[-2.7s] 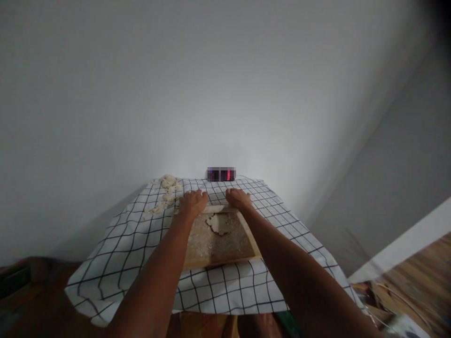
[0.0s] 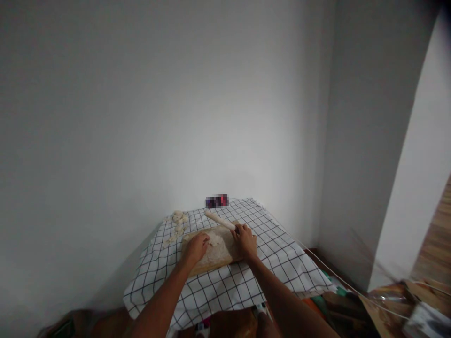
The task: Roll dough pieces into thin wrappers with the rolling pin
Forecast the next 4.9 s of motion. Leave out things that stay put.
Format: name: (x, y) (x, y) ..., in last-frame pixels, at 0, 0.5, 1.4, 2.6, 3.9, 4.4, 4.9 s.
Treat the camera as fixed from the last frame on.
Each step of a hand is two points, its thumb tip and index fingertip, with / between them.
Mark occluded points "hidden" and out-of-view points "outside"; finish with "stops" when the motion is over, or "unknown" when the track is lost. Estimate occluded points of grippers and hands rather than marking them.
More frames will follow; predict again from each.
wooden rolling pin: (223, 222) (213, 241) (219, 233) (220, 245) (221, 239) (220, 241) (221, 234)
left hand: (205, 243)/(210, 241) (198, 236)/(202, 232) (211, 222)/(210, 218) (210, 243)/(210, 235) (210, 235)/(210, 230) (210, 239)/(212, 233) (211, 223)/(210, 220)
right hand: (233, 231)/(235, 229) (223, 240)/(230, 239) (227, 221)/(228, 224) (232, 235)/(233, 239) (229, 229)/(230, 230) (230, 232)/(230, 235) (228, 221)/(230, 222)

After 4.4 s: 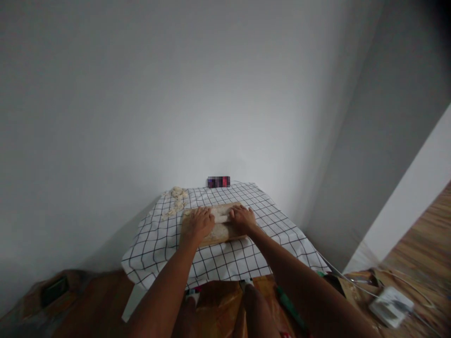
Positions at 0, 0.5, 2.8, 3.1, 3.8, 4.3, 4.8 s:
wooden rolling pin: (221, 219) (220, 213) (216, 211) (216, 211) (216, 217) (217, 220) (218, 212)
left hand: (211, 216)/(212, 210) (212, 201)/(210, 199) (207, 198)/(207, 199) (207, 199)/(207, 200) (206, 216)/(206, 211) (205, 218)/(204, 212) (208, 201)/(206, 201)
right hand: (232, 211)/(231, 214) (229, 201)/(230, 202) (226, 199)/(227, 202) (226, 199)/(228, 202) (228, 208)/(229, 211) (229, 212)/(229, 216) (227, 201)/(229, 205)

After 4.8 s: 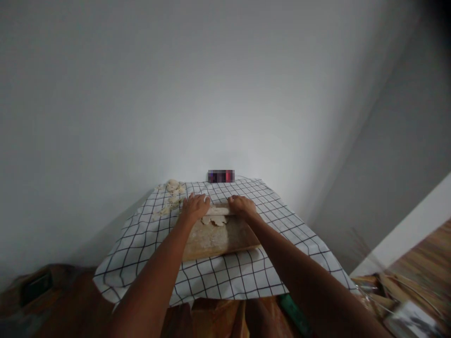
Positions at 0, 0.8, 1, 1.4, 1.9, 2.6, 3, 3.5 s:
wooden rolling pin: (219, 211) (217, 205) (217, 209) (217, 216) (214, 225) (206, 214) (206, 213) (206, 219)
flattened dough piece: (215, 219) (213, 218) (213, 218) (215, 217) (214, 216) (205, 216) (208, 217) (209, 217)
right hand: (231, 198)/(232, 203) (230, 192)/(231, 193) (229, 196)/(231, 199) (232, 208)/(231, 211) (225, 225)/(230, 217) (217, 205)/(219, 202) (220, 203)/(220, 205) (223, 212)/(223, 216)

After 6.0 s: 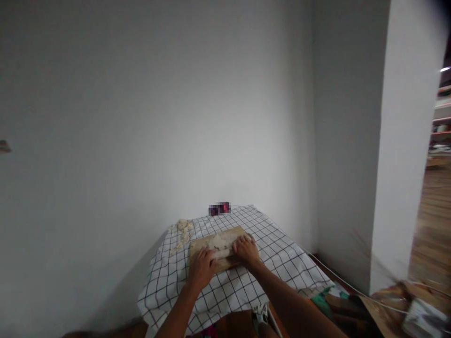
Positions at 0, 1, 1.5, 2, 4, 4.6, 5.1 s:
wooden rolling pin: (223, 253) (221, 237) (218, 234) (217, 234) (220, 247) (242, 221) (242, 221)
right hand: (232, 243)/(233, 242) (229, 218)/(231, 222) (227, 219)/(228, 219) (227, 218)/(225, 219) (231, 248)/(231, 243) (236, 228)/(239, 235) (235, 226)/(239, 233)

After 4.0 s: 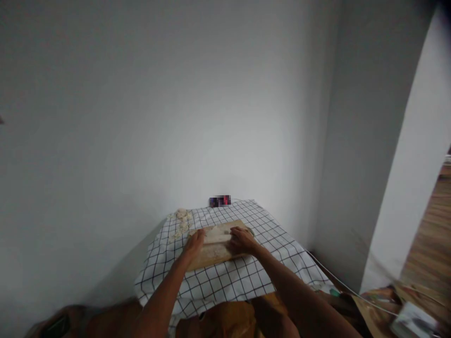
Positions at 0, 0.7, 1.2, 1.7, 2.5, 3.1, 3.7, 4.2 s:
wooden rolling pin: (218, 238) (243, 215) (243, 214) (219, 242) (219, 230) (219, 230) (222, 236) (223, 238)
left hand: (203, 231)/(207, 233) (222, 233)/(218, 228) (209, 222)/(209, 216) unknown
right hand: (229, 240)/(230, 235) (237, 221)/(238, 228) (235, 219)/(239, 226) (223, 246)/(228, 239) (227, 216)/(230, 220) (228, 218)/(229, 221) (233, 228)/(232, 230) (234, 231)/(233, 234)

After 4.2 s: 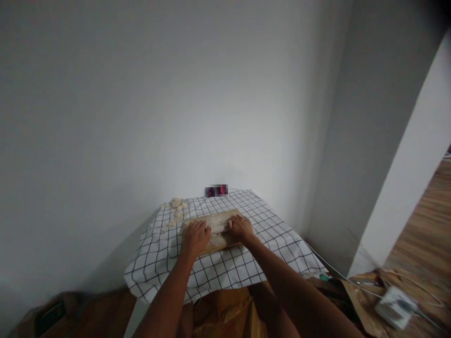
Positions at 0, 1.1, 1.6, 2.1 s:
wooden rolling pin: (218, 228) (216, 219) (217, 222) (218, 227)
left hand: (208, 227)/(208, 224) (207, 207)/(206, 211) (206, 217)/(206, 216) unknown
right hand: (230, 221)/(229, 224) (224, 207)/(226, 208) (227, 212)/(227, 212) (229, 219)/(229, 223)

